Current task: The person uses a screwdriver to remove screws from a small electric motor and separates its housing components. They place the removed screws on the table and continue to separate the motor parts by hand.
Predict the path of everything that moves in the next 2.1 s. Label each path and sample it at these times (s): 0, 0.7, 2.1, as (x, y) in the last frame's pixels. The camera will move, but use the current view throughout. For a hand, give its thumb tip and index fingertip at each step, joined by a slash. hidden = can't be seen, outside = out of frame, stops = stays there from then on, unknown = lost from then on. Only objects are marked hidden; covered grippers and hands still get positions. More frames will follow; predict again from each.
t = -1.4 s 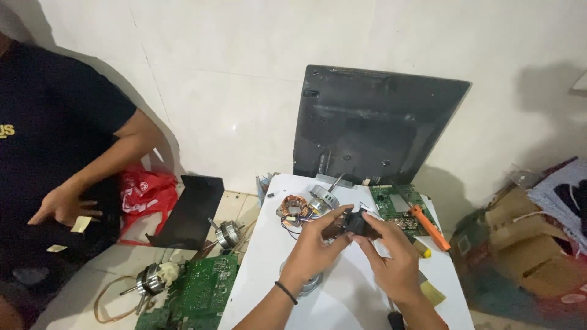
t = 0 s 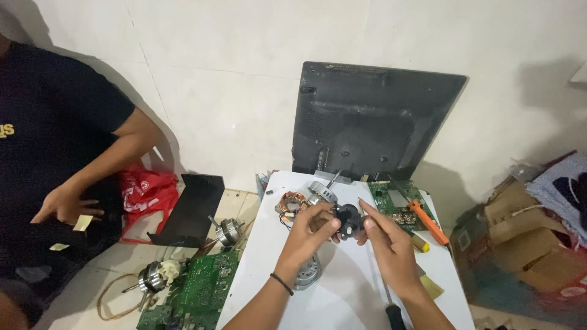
black plastic motor gearbox housing: (349, 222) (350, 225) (327, 215)
left hand: (337, 224)/(336, 209) (335, 227)/(339, 212) (324, 212)/(323, 200)
right hand: (368, 225)/(361, 204) (351, 247)/(354, 208) (372, 299)/(389, 285)

